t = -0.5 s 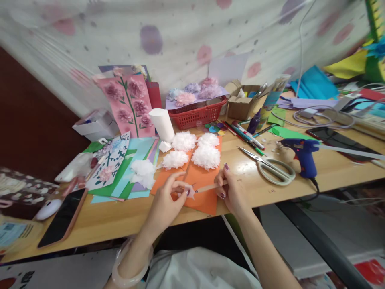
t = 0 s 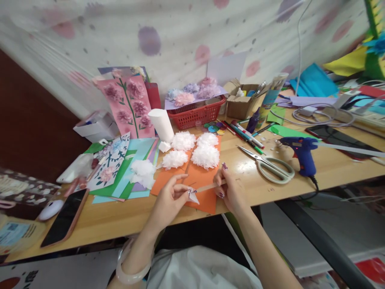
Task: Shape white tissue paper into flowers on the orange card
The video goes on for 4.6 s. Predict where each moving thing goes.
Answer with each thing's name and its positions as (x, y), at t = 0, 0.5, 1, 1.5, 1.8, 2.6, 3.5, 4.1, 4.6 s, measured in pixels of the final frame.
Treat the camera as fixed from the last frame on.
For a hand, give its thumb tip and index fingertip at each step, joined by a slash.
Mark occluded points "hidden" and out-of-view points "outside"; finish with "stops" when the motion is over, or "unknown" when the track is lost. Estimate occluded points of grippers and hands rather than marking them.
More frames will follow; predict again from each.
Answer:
thin clear stick: (208, 187) (206, 188) (205, 186) (206, 186) (205, 186) (186, 159) (187, 160) (185, 165) (193, 161)
small white tissue piece: (193, 197) (191, 195) (189, 195) (189, 192) (187, 191) (174, 165) (180, 159) hidden hidden
left hand: (191, 191)/(187, 177) (192, 190)/(184, 177) (189, 188)/(180, 175) (187, 188)/(182, 174) (189, 191)/(181, 175) (173, 168)/(172, 160) (178, 162)/(181, 149) (168, 182)/(172, 171) (166, 184)/(172, 175)
right hand: (223, 164)/(220, 185) (219, 165)/(216, 187) (222, 164)/(219, 186) (221, 164)/(217, 186) (220, 164)/(214, 183) (192, 143)/(192, 157) (191, 148)/(193, 160) (187, 152)/(189, 162) (199, 147)/(196, 162)

